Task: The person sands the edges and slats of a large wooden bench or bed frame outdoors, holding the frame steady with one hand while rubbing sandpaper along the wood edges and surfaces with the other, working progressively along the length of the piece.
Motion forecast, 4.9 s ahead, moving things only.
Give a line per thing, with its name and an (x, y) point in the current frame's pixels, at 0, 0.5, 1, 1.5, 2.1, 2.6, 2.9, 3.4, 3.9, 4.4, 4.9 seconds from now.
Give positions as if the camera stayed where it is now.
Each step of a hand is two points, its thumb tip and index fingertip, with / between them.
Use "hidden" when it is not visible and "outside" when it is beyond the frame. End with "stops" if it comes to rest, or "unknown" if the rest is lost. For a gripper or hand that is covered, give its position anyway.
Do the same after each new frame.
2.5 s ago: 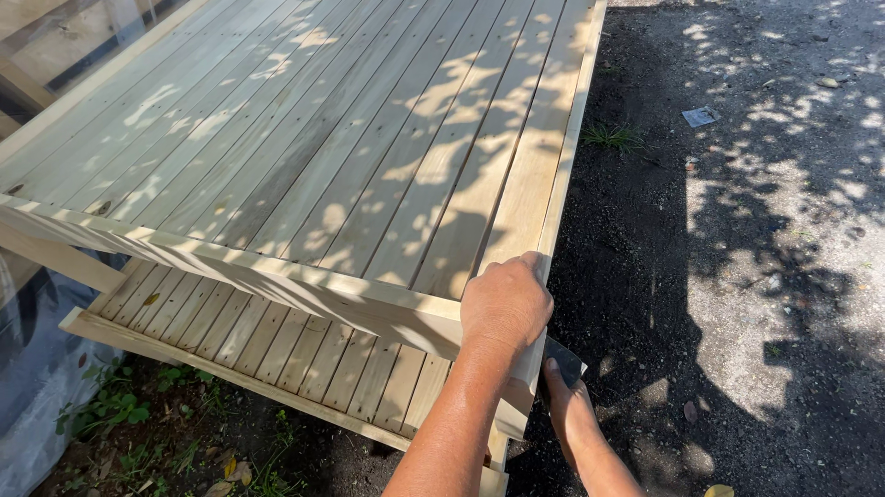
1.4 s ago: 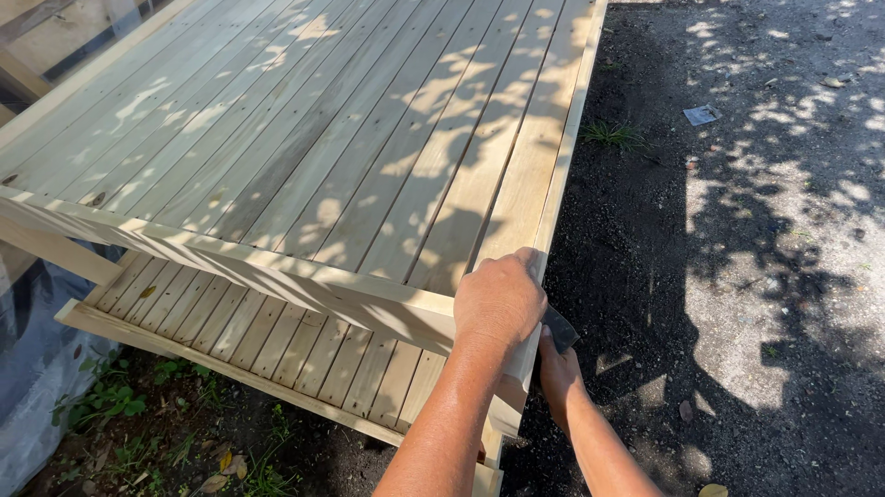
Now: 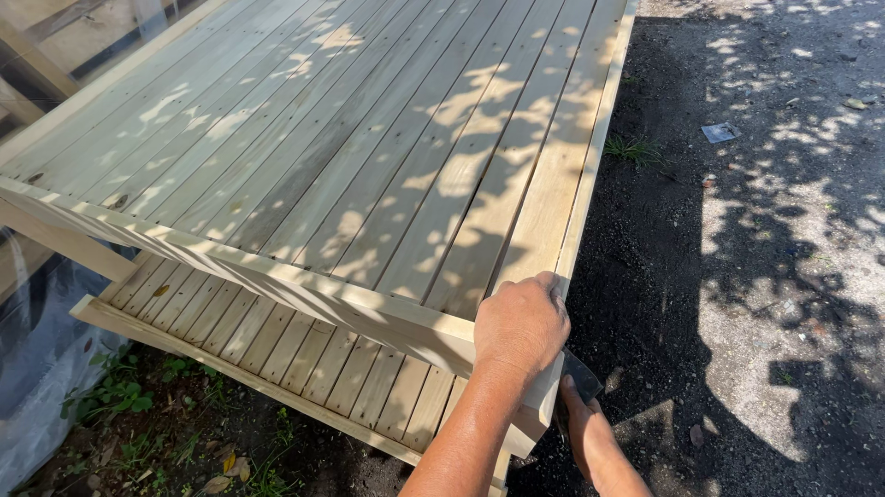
gray sandpaper sheet: (582, 376) (576, 359) (582, 338) (590, 289) (586, 272) (583, 273) (572, 242) (560, 257) (553, 277) (559, 285) (571, 256)
left hand: (554, 297)/(549, 293) (557, 294)/(550, 290) (556, 292)/(551, 290) (549, 274)/(544, 272) (533, 261)/(521, 236) (542, 268)/(515, 233) (496, 251)/(486, 237) (484, 239)/(482, 242) (490, 244)/(488, 250) (502, 205)/(506, 213) (535, 167)/(535, 173)
right hand: (565, 363)/(543, 371) (554, 354)/(535, 364) (564, 337)/(541, 338) (581, 306)/(543, 312) (558, 296)/(561, 257) (547, 318)/(535, 288) (545, 287)/(533, 260) (538, 294)/(525, 278) (541, 319)/(523, 299) (554, 317)/(537, 281) (564, 282)/(552, 248)

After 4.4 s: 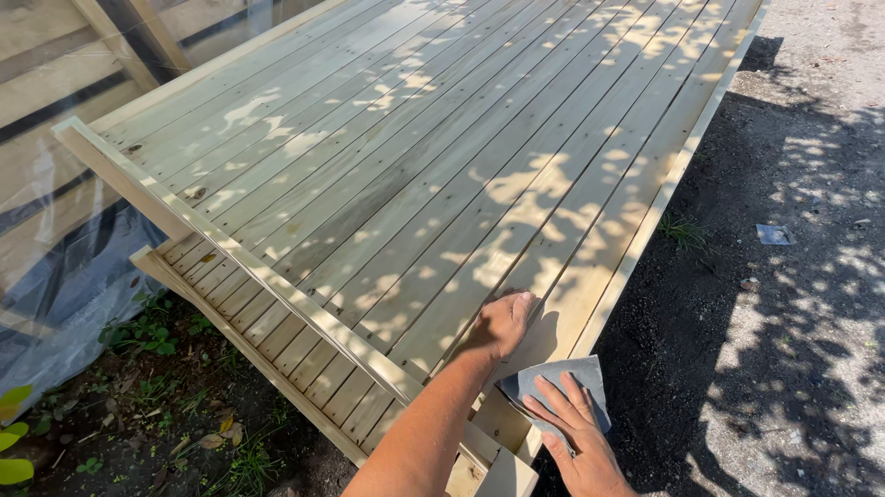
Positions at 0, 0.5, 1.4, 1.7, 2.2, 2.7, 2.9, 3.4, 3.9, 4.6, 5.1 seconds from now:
gray sandpaper sheet: (560, 389) (579, 362) (581, 352) (593, 327) (596, 325) (608, 312) (639, 267) (635, 296) (604, 365) (578, 424) (587, 408)
left hand: (528, 297)/(531, 298) (569, 265)/(568, 265) (581, 264)/(560, 279) (577, 258)/(559, 277) (579, 259)/(577, 260) (571, 270)/(587, 258) (568, 276)/(588, 259) (558, 280)/(585, 258) (571, 290)/(590, 268) (595, 306)/(608, 282) (595, 306)/(607, 282)
right hand: (548, 418)/(542, 379) (567, 385)/(564, 348) (571, 377)/(572, 344) (581, 348)/(584, 317) (586, 341)/(582, 314) (596, 326)/(606, 299) (617, 287)/(635, 263) (615, 307)/(602, 298) (583, 375)/(549, 377) (573, 408)/(538, 410) (578, 406)/(543, 411)

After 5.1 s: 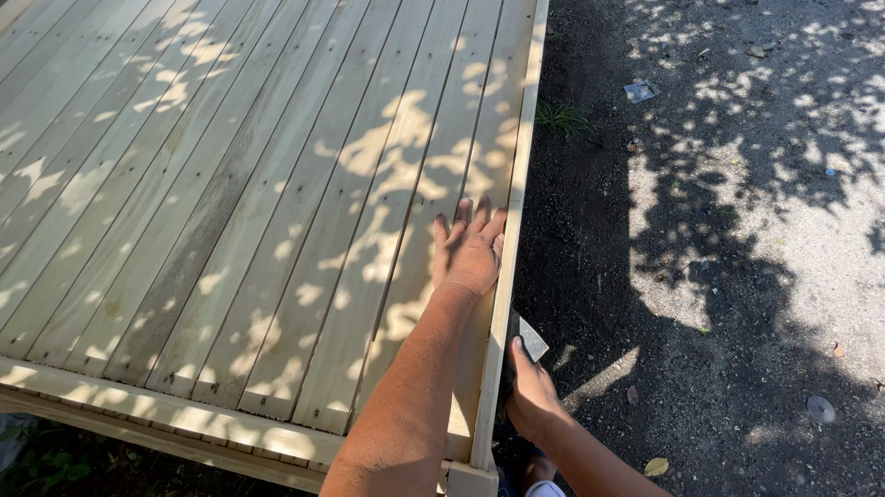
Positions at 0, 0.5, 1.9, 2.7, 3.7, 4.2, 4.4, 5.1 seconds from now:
gray sandpaper sheet: (527, 341) (533, 295) (540, 252) (545, 222) (551, 212) (546, 228) (548, 185) (547, 211)
left hand: (499, 240)/(501, 210) (500, 243)/(502, 212) (509, 217)/(510, 187) (513, 217)/(510, 186) (515, 198)/(515, 168) (514, 179)/(517, 152) (517, 175)/(516, 152) (513, 177)/(516, 144)
right hand: (517, 345)/(489, 360) (525, 300)/(494, 308) (529, 259)/(501, 270) (533, 232)/(508, 242) (541, 217)/(513, 229) (538, 214)/(513, 222) (539, 195)/(510, 210) (535, 193)/(508, 200)

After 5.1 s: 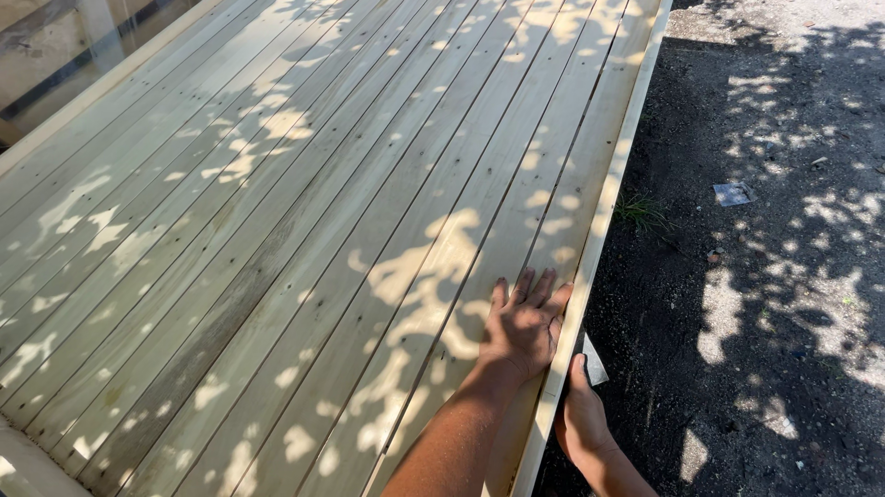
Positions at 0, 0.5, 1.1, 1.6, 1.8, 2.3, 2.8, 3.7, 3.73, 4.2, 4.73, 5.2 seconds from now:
gray sandpaper sheet: (593, 362) (594, 347) (605, 289) (604, 298) (600, 313) (594, 269) (581, 329) (562, 424) (553, 450) (564, 407) (597, 297) (604, 252)
left hand: (559, 322)/(569, 284) (566, 322)/(567, 281) (559, 310)/(569, 276) (558, 312)/(570, 276) (556, 313)/(568, 276) (561, 305)/(563, 273) (502, 268)/(508, 251) (514, 273)/(528, 265) (515, 274)/(528, 265) (519, 270)/(536, 268) (516, 266)/(536, 268) (529, 236)/(541, 234)
right hand: (582, 340)/(551, 333) (582, 337)/(549, 337) (594, 293)/(560, 305) (592, 297)/(557, 304) (595, 306)/(560, 303) (580, 288)/(587, 258) (546, 361)/(533, 328) (516, 462)/(502, 429) (513, 477)/(497, 445) (522, 436)/(509, 403) (557, 320)/(551, 290) (574, 270)/(567, 243)

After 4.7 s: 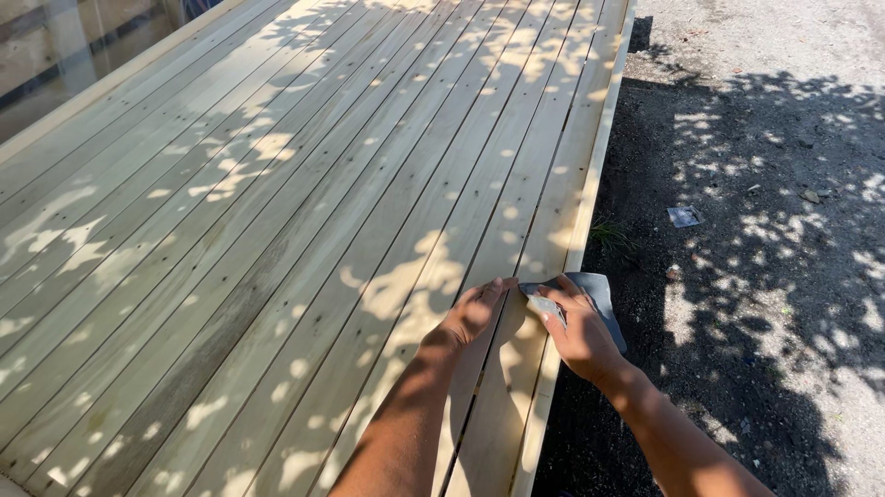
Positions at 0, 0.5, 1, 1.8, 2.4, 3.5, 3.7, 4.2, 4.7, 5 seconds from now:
gray sandpaper sheet: (578, 304) (581, 264) (587, 233) (574, 259) (577, 231) (590, 211) (580, 249) (581, 243) stops
left hand: (502, 278)/(519, 281) (513, 251)/(522, 250) (518, 226)/(522, 217) (524, 221)/(526, 206) (539, 234)/(531, 204) (550, 231)/(539, 201) stops
right hand: (543, 326)/(536, 299) (555, 280)/(548, 257) (562, 250)/(554, 225) (564, 280)/(554, 252) (573, 246)/(566, 222) (572, 225)/(574, 207) (569, 266)/(568, 242) (570, 257)/(569, 230) (572, 250)/(570, 231) (570, 249)/(569, 230)

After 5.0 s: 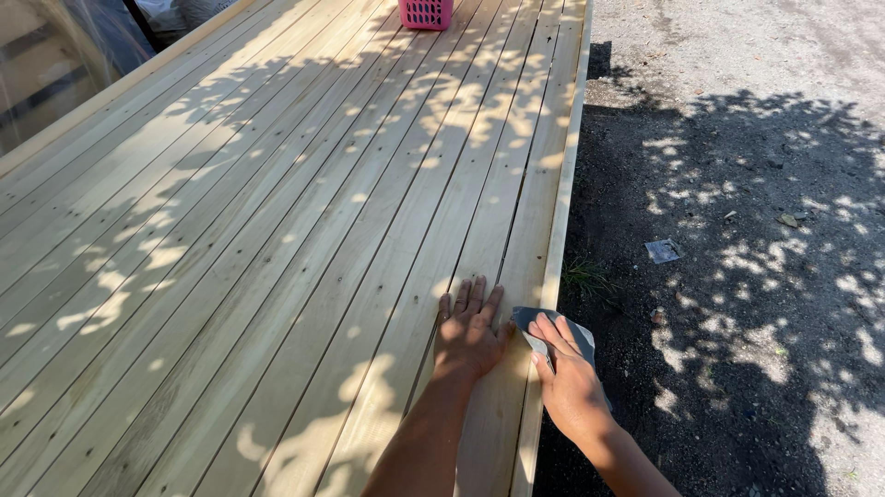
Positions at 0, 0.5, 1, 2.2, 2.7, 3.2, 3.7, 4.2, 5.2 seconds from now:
gray sandpaper sheet: (555, 335) (541, 355) (535, 346) (548, 399) (548, 368) (553, 351) (559, 342) (554, 346) (550, 361)
right hand: (536, 348)/(534, 322) (535, 380)/(530, 352) (534, 377)/(532, 343) (537, 396)/(526, 386) (537, 365)/(514, 372) (538, 363)/(514, 369) (543, 349)/(520, 350) (542, 348)/(521, 358) (547, 355)/(528, 349)

